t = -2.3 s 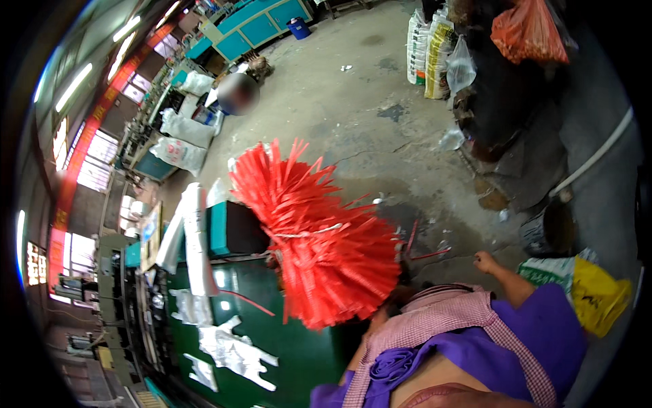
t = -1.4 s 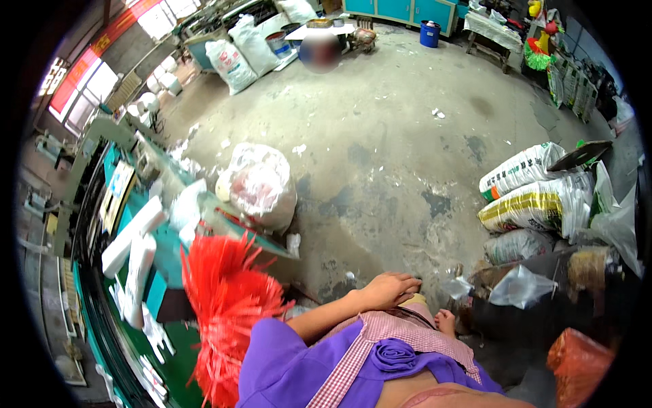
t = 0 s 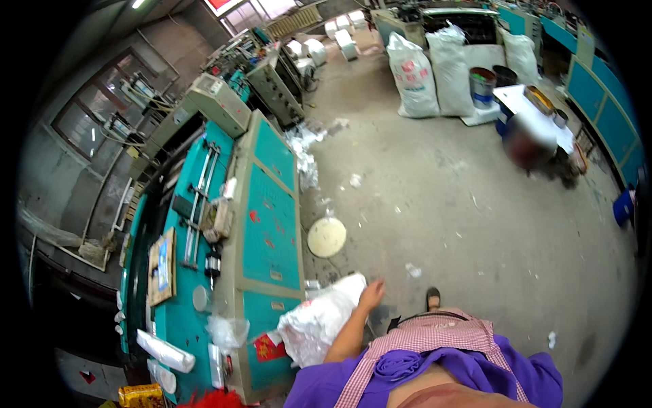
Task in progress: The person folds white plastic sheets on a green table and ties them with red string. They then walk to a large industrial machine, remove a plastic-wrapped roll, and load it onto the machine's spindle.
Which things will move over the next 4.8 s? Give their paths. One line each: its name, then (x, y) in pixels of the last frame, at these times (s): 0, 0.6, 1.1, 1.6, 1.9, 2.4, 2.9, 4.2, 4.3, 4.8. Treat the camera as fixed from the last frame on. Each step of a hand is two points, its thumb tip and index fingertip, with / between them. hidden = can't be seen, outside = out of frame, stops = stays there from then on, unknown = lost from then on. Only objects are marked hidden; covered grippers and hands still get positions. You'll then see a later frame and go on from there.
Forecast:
left hand: (384, 289)/(382, 281) (350, 261)/(348, 263) (343, 124)/(341, 125) (333, 154)/(332, 159) (327, 78)/(326, 80) (325, 97)/(324, 100) (323, 70)/(322, 72) (307, 39)/(307, 40) (310, 40)/(309, 41) (322, 52)/(321, 54)
right hand: (490, 347)/(492, 347) (418, 178)/(418, 177) (448, 160)/(451, 162) (375, 85)/(375, 87) (402, 92)/(404, 94) (375, 60)/(375, 62) (365, 55)/(367, 57) (344, 40)/(345, 42) (346, 42)/(347, 42) (340, 33)/(341, 34)

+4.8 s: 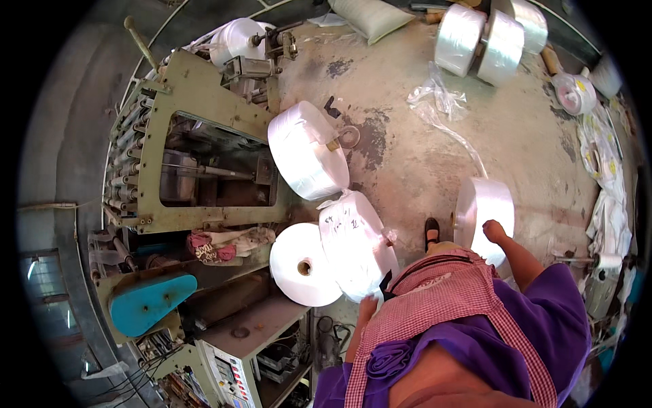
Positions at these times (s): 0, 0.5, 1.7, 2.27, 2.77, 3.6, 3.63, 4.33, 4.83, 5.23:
left hand: (378, 301)/(375, 295) (377, 234)/(374, 231) (348, 88)/(347, 91) (287, 14)/(284, 16) (285, 18)/(281, 21) (235, 29)/(230, 31) stops
right hand: (484, 229)/(483, 229) (465, 179)/(463, 179) (393, 11)/(394, 12) outside/(389, 1) outside (286, 1)/(288, 1) (283, 2)/(286, 2) (273, 5)/(276, 5) stops

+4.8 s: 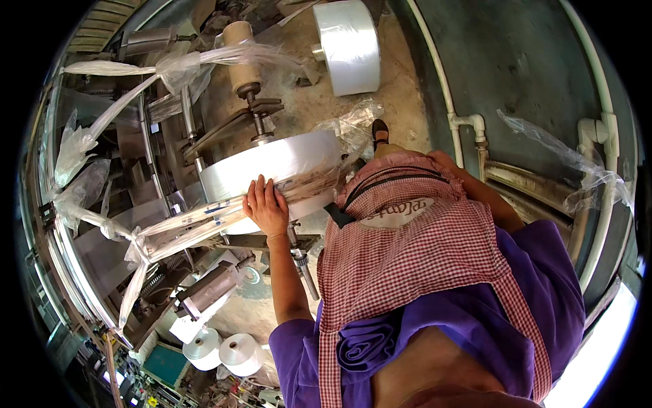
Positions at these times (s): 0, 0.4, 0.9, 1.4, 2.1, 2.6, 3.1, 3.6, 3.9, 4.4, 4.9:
white plastic film roll: (347, 47) (347, 47) (347, 47) (347, 47) (347, 47) (347, 47) (347, 47) (347, 47) (347, 47) (330, 1) (335, 50)
left hand: (276, 190)/(270, 180) (275, 188)/(271, 180) (276, 190)/(271, 181) (275, 190)/(271, 181) (275, 191)/(271, 183) (274, 193)/(269, 184) (299, 174)/(276, 173) (311, 75)/(302, 68) (301, 21)/(295, 21) (319, 3)/(311, 6) (325, 54)/(316, 60)
right hand: (425, 164)/(425, 160) (427, 159)/(427, 157) (435, 145)/(435, 148) (426, 166)/(427, 165) (418, 161)/(419, 161) (426, 130)/(425, 131) (400, 45)/(402, 48) (375, 6)/(378, 9) outside outside (364, 53)/(375, 48)

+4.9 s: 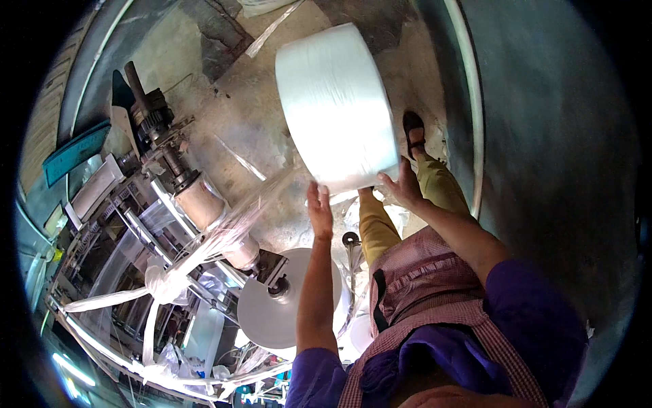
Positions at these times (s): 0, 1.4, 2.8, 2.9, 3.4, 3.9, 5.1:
white plastic film roll: (337, 108) (369, 180) (333, 185) (328, 179) (330, 180) (323, 185) (327, 198)
knotted plastic film strap: (166, 283) (166, 283) (166, 283) (166, 283) (182, 280) (170, 256) (73, 223)
left hand: (324, 188)/(313, 181) (337, 187)/(320, 185) (301, 203)/(301, 208) (298, 200)/(298, 204) (307, 199)/(305, 206) (303, 197)/(303, 204) (325, 172)/(320, 170)
right hand: (380, 173)/(396, 153) (376, 145)/(384, 126) (314, 182)/(296, 158) (308, 177)/(291, 153) (285, 224)/(282, 210) (255, 153)/(251, 144) unknown

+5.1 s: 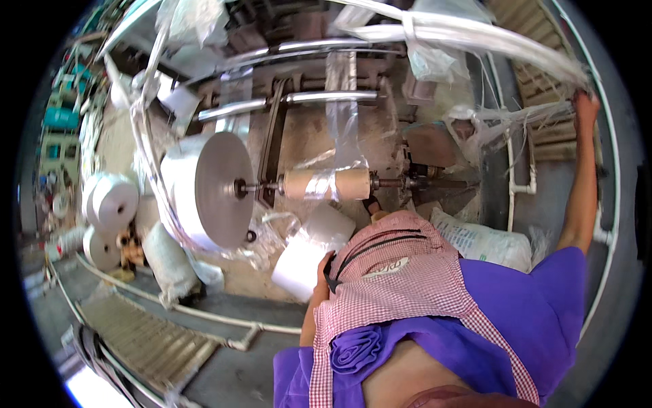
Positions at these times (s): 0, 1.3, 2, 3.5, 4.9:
white plastic film roll: (312, 251) (303, 263) (309, 260) (308, 255) (291, 307)
knotted plastic film strap: (438, 37) (373, 60) stops
left hand: (332, 259)/(331, 252) (327, 329)/(322, 325) (342, 335)/(340, 331) (341, 315)/(339, 312) (326, 322)/(317, 315)
right hand: (576, 85)/(574, 82) (329, 236)/(322, 229) (319, 232)/(318, 230) (344, 214)/(346, 212) (346, 228)/(343, 224)

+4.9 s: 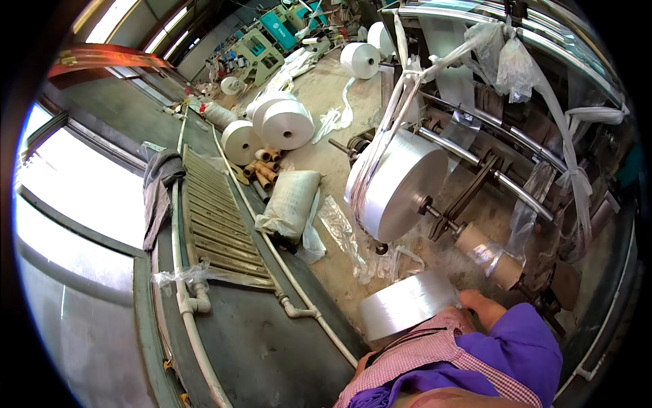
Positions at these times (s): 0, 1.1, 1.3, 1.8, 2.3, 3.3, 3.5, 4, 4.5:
left hand: (378, 359)/(375, 348) (425, 314)/(424, 298) (433, 315)/(433, 296) (377, 306)/(381, 288) (388, 301)/(388, 289) (160, 270)/(157, 264) (161, 276)/(153, 269) (162, 264)/(154, 247) (327, 294)/(325, 280)
right hand: (464, 303)/(463, 299) (442, 303)/(447, 303) (423, 285)/(429, 290) (388, 306)/(375, 298) (396, 309)/(386, 290) (415, 321)/(412, 304) (400, 328)/(398, 312) (406, 341)/(407, 328) (446, 284)/(450, 269)

